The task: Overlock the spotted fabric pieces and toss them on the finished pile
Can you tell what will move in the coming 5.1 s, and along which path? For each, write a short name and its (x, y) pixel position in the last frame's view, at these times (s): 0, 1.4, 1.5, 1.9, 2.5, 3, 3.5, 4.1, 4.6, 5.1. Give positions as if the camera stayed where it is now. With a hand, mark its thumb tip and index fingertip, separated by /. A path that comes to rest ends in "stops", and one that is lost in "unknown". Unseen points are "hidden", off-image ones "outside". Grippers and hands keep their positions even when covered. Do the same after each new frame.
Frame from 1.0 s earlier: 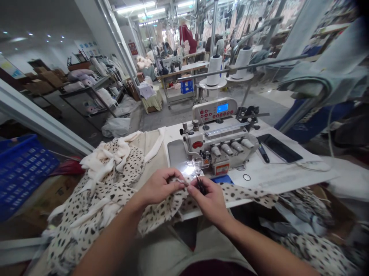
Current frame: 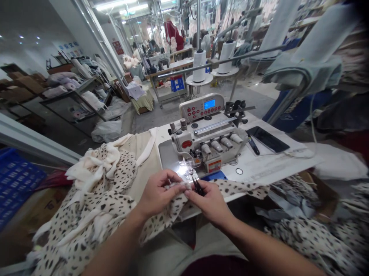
spotted cream fabric strip: (180, 203) (200, 194) (200, 194) (200, 195) (201, 192) (202, 191) (175, 186) (210, 191) (179, 209) (181, 194)
black thread snips: (197, 186) hidden hidden hidden (202, 179) (215, 198) (187, 190) (224, 183) (240, 194) (219, 193)
left hand: (183, 185)/(178, 182) (191, 190)/(196, 185) (191, 190)/(196, 184) (191, 190)/(196, 179) (192, 188)/(191, 175) (182, 177)/(185, 175) (166, 177)/(161, 168) (215, 207)/(221, 193) (150, 182)/(153, 173) (167, 155)/(167, 151)
right hand: (186, 191)/(189, 192) (202, 180)/(209, 187) (202, 179)/(209, 187) (201, 174)/(207, 181) (208, 179)/(214, 188) (219, 204)/(219, 207) (190, 194)/(186, 196) (213, 182)/(213, 183) (228, 196)/(228, 199) (231, 257)/(232, 253)

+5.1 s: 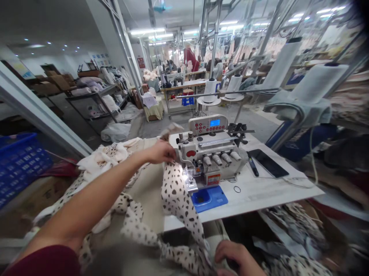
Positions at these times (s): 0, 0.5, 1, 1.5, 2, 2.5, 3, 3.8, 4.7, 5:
spotted cream fabric strip: (179, 199) (177, 187) (181, 212) (190, 210) (193, 208) (185, 176) (184, 175) (183, 175) (191, 199) (190, 204)
black thread snips: (215, 204) (199, 201) (196, 202) (203, 200) (206, 198) (207, 198) (206, 198) (206, 198) (204, 199) (202, 202)
left hand: (172, 161)/(172, 158) (181, 195)/(184, 189) (179, 193)/(182, 193) (187, 201)/(194, 191) (192, 200)/(197, 192) (193, 200)/(198, 192) (193, 200)/(199, 193) (193, 200)/(199, 193) (188, 195)/(196, 189) (187, 193)/(193, 187)
right hand: (219, 272)/(221, 270) (186, 204)/(186, 200) (183, 209)/(183, 203) (191, 200)/(189, 202) (196, 196)/(192, 201) (196, 196)/(192, 199) (196, 195)/(193, 200) (196, 195)/(192, 199) (193, 202)/(193, 203) (192, 204)/(189, 203)

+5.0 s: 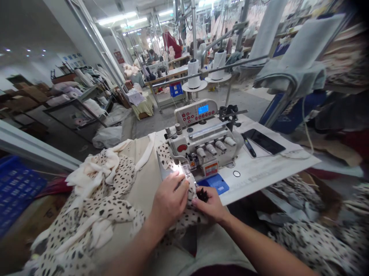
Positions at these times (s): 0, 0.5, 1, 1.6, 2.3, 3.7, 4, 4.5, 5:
spotted cream fabric strip: (190, 201) (187, 203) (181, 194) (178, 213) (181, 218) (188, 187) (187, 182) (189, 190) (185, 191)
black thread snips: (202, 195) (203, 195) (200, 196) (200, 194) (203, 193) (200, 198) (201, 199) (204, 194) (203, 204)
left hand: (185, 190)/(191, 182) (184, 184)/(188, 176) (176, 172)/(177, 171) (186, 190)/(192, 186) (189, 189)/(192, 185) (191, 224)/(197, 219) (187, 191)/(190, 183) (183, 185)/(184, 177) (192, 215)/(186, 200)
right hand: (192, 201)/(190, 199) (191, 195)/(194, 202) (187, 195)/(192, 204) (187, 194)/(194, 203) (190, 194)/(191, 197) (190, 199)/(193, 206) (190, 199)/(192, 206) (193, 195)/(190, 197) (193, 210)/(190, 211)

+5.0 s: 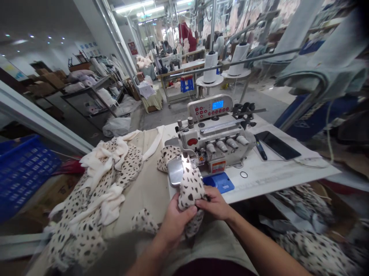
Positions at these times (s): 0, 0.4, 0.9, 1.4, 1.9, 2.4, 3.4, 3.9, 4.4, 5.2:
spotted cream fabric strip: (190, 184) (193, 194) (189, 191) (187, 182) (185, 167) (189, 171) (187, 177) (190, 184) (186, 165) (184, 164)
black thread snips: (207, 198) (211, 190) (209, 188) (211, 187) (211, 189) (207, 191) (211, 187) stops
left hand: (195, 207)/(189, 193) (207, 230)/(197, 209) (200, 222)/(199, 215) (189, 203)/(188, 204) (195, 191)/(200, 181) (190, 183)/(193, 177) (198, 216)/(194, 210) (201, 215)/(194, 199) (197, 189)/(201, 181) (196, 188)/(201, 181)
right hand: (196, 202)/(194, 203) (199, 194)/(198, 193) (199, 187)/(196, 190) (201, 186)/(197, 189) (199, 187)/(195, 188) (197, 191)/(195, 194) (198, 192)/(197, 190) (199, 189)/(198, 191) (199, 186)/(196, 188) (199, 184)/(197, 189)

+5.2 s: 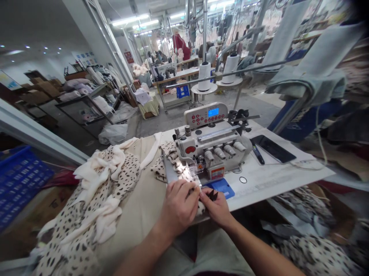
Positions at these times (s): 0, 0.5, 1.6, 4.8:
spotted cream fabric strip: (183, 172) (175, 161) (159, 161) (144, 187)
left hand: (197, 198)/(201, 190) (191, 189)/(196, 184) (173, 184)/(170, 180) outside
right hand: (200, 193)/(197, 197) (199, 192)/(197, 197) (193, 203)/(189, 196) (150, 197)/(149, 199)

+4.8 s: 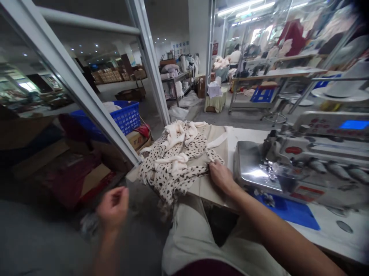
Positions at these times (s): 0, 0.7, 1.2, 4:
left hand: (126, 188)/(122, 187) outside outside (207, 167)/(206, 160)

